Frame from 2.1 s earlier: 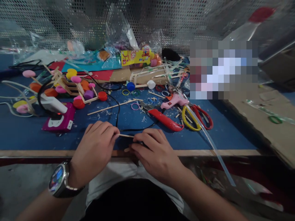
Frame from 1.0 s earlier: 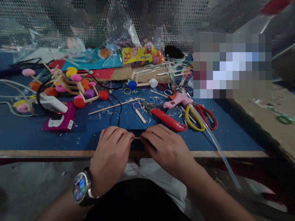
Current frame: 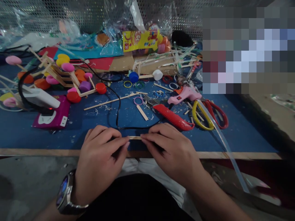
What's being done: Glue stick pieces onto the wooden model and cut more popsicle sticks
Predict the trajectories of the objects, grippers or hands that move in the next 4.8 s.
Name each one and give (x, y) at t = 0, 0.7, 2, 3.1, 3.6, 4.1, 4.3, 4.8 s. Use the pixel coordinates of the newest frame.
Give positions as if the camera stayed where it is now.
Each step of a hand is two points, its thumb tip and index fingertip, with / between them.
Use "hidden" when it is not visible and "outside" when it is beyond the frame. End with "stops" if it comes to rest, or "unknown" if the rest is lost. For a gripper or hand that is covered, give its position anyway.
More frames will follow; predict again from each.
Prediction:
long thin wooden stick: (137, 139) (138, 138) (152, 132) (109, 187) (112, 192) (117, 194) (119, 197) (123, 174)
short thin wooden stick: (135, 138) (135, 137) (141, 132) stops
scissors with red and yellow handles: (202, 107) (202, 107) (202, 107) (212, 105) (227, 91) (226, 89) (225, 90) (244, 84)
left hand: (126, 140)/(130, 140) (126, 139)/(127, 140) (124, 134)/(127, 137) (103, 132)/(110, 144) (114, 136)/(118, 147) (122, 141)/(127, 149) (125, 143)/(129, 151) (132, 145)/(128, 144)
right hand: (146, 137)/(140, 139) (147, 137)/(140, 139) (213, 112)/(211, 110) (228, 108)/(221, 105) (255, 95)/(227, 97) (261, 92)/(235, 90) (234, 100)/(234, 87) outside/(272, 78)

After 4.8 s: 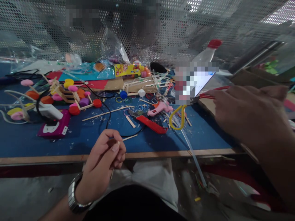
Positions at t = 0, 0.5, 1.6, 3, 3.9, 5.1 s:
long thin wooden stick: (115, 161) (131, 150) (145, 150) (139, 159) (146, 152) (143, 148)
scissors with red and yellow handles: (190, 101) (179, 117) (168, 150) (176, 168) (182, 164) (204, 132)
left hand: (121, 140)/(119, 141) (143, 144)/(144, 136) (155, 150)/(163, 157) (152, 157)/(164, 162) (150, 153)/(158, 160) (150, 150)/(158, 142)
right hand: (218, 100)/(207, 98) (208, 121)/(195, 110) (159, 161)/(158, 137) (177, 180)/(165, 153) (181, 172)/(170, 148) (205, 138)/(207, 128)

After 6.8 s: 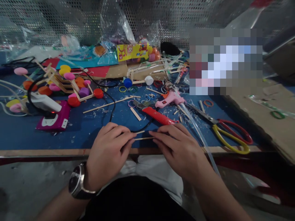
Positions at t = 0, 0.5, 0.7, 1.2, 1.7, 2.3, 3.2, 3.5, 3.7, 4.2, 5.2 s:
long thin wooden stick: (144, 139) (137, 137) (136, 138) (135, 137) (135, 138) (135, 137) (136, 137) (138, 138) (138, 138) (137, 138) (153, 137)
short thin wooden stick: (138, 133) (137, 133) (134, 132) (132, 132) (132, 133) (133, 132) (134, 133) (134, 134) (135, 134) (135, 136) (141, 135)
left hand: (133, 138)/(138, 136) (131, 138)/(136, 136) (126, 137)/(130, 134) (126, 140)/(129, 135) (127, 140)/(129, 137) (128, 138)/(128, 140) (131, 137)/(134, 132) (133, 136)/(138, 137) (132, 137)/(138, 138) (131, 138)/(136, 135) (136, 136)/(139, 141)
right hand: (158, 138)/(147, 133) (147, 136)/(141, 138) (145, 137)/(139, 140) (144, 136)/(138, 139) (143, 136)/(137, 139) (143, 136)/(138, 140) (146, 136)/(138, 139) (147, 136)/(138, 139) (147, 135)/(139, 141) (147, 135)/(138, 140) (169, 122)/(162, 116)

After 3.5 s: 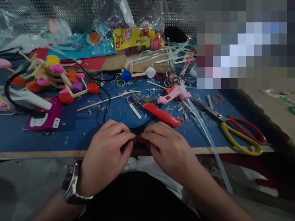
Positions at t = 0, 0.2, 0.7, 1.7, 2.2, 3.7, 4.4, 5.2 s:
long thin wooden stick: (137, 139) (137, 139) (136, 140) (153, 139) stops
short thin wooden stick: (133, 138) (133, 138) (134, 138) (141, 138) stops
red utility knife: (161, 114) (161, 114) (161, 114) (161, 115) (179, 113) (213, 180) (175, 192) (166, 191)
left hand: (131, 137)/(137, 139) (131, 138)/(137, 140) (129, 140)/(135, 136) (134, 138)/(138, 142) stops
right hand: (147, 137)/(137, 140) (147, 136)/(138, 143) (147, 136)/(137, 141) (173, 122)/(164, 115) (181, 122)/(179, 99) (187, 170)/(188, 169) (157, 167)/(154, 176) (150, 173)/(149, 185)

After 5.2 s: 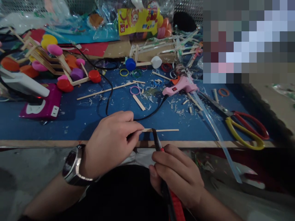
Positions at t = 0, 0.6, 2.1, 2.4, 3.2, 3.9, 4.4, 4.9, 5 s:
red utility knife: (169, 181) (169, 180) (166, 183) (179, 187) (176, 179) stops
left hand: (139, 130)/(143, 133) (139, 130)/(143, 134) (139, 130)/(144, 131) (140, 130)/(144, 131) (139, 130)/(143, 124) (140, 129)/(144, 133) stops
right hand: (153, 163)/(152, 175) (152, 163)/(153, 176) (152, 157)/(153, 171) (163, 162)/(160, 174) (162, 158)/(160, 168) stops

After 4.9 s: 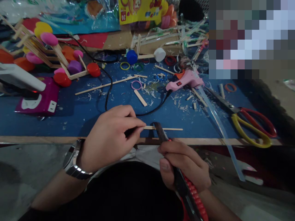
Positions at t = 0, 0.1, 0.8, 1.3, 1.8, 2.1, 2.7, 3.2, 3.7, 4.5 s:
red utility knife: (181, 178) (181, 178) (180, 178) (176, 178) (173, 178) (169, 178) (164, 181) (164, 182) (166, 179) (165, 184)
right hand: (163, 154)/(162, 165) (164, 154)/(162, 165) (163, 154)/(162, 164) (160, 155)/(158, 165) (158, 159)/(156, 166) (154, 153)/(152, 164) (151, 160)/(149, 172) (151, 163)/(150, 175) (154, 153)/(151, 166) (154, 162)/(153, 176)

